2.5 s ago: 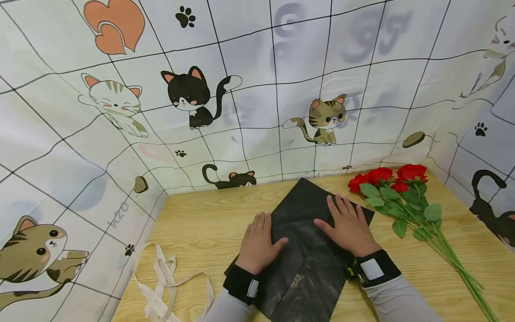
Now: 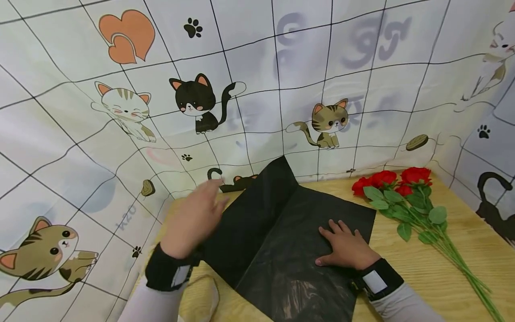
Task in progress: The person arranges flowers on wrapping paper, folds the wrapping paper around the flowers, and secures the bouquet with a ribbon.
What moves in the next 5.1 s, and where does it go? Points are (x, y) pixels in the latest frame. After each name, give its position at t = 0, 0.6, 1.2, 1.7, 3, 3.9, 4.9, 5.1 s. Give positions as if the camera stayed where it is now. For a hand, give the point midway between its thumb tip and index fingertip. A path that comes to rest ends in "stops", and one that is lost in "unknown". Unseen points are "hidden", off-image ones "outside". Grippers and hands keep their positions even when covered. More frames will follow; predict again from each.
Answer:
black wrapping paper sheet: (290, 240) (290, 235) (290, 240) (298, 241) (303, 245) stops
left hand: (245, 196) (316, 269) (280, 239) (286, 236) unknown

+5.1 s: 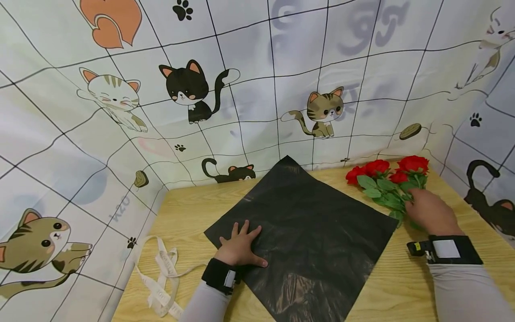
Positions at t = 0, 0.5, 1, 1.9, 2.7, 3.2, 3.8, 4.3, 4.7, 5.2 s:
red rose with long stem: (401, 198) (404, 205) (411, 202) (326, 199) (293, 219) stops
right hand: (413, 199) (414, 210) (415, 200) (326, 189) (292, 208) (294, 205) (299, 205) (360, 187) (388, 199) (392, 205)

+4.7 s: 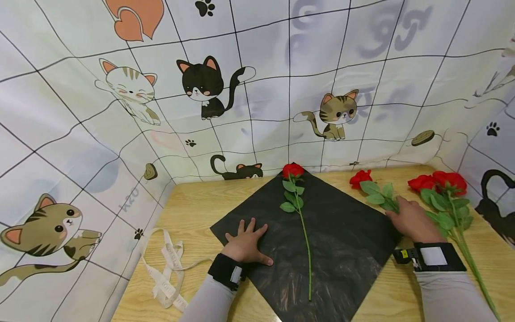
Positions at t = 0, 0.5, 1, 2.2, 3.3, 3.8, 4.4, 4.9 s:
red rose with long stem: (402, 217) (403, 217) (404, 217) (402, 177) (312, 211) stops
right hand: (398, 205) (402, 210) (403, 211) (401, 173) (314, 202) (315, 203) (346, 185) (433, 186)

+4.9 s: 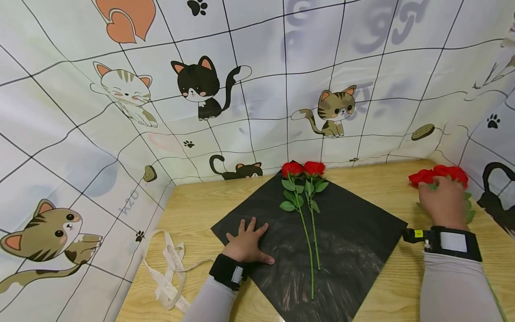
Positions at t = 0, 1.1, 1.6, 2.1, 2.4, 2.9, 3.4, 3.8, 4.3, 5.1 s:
red rose with long stem: (460, 219) (460, 220) (461, 217) (454, 190) (375, 191) (322, 201) (314, 206) (311, 211) (310, 215) (310, 218)
right hand: (434, 181) (464, 218) (469, 212) (453, 175) (371, 173) (319, 182) (314, 188) (310, 192) (308, 200) (378, 179)

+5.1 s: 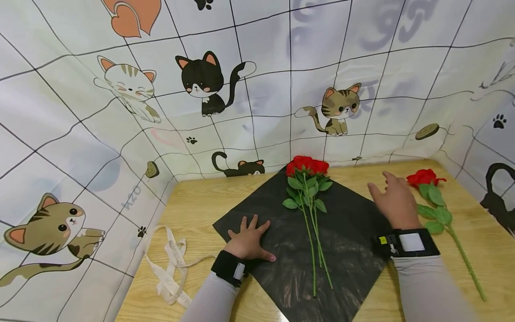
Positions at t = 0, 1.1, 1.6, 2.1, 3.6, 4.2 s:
red rose with long stem: (447, 224) hidden hidden hidden (303, 215) (303, 215)

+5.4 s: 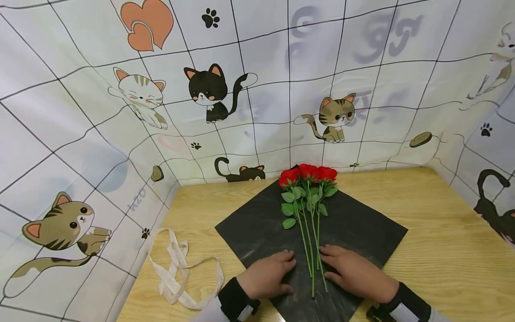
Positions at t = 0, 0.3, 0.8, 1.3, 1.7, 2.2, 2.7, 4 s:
left hand: (297, 276) (311, 303) (304, 289) (298, 293) (294, 289) (287, 288) (279, 263) (278, 246)
right hand: (324, 267) (323, 273) (331, 299) (337, 293) (352, 285) (362, 291) (354, 267) (347, 250)

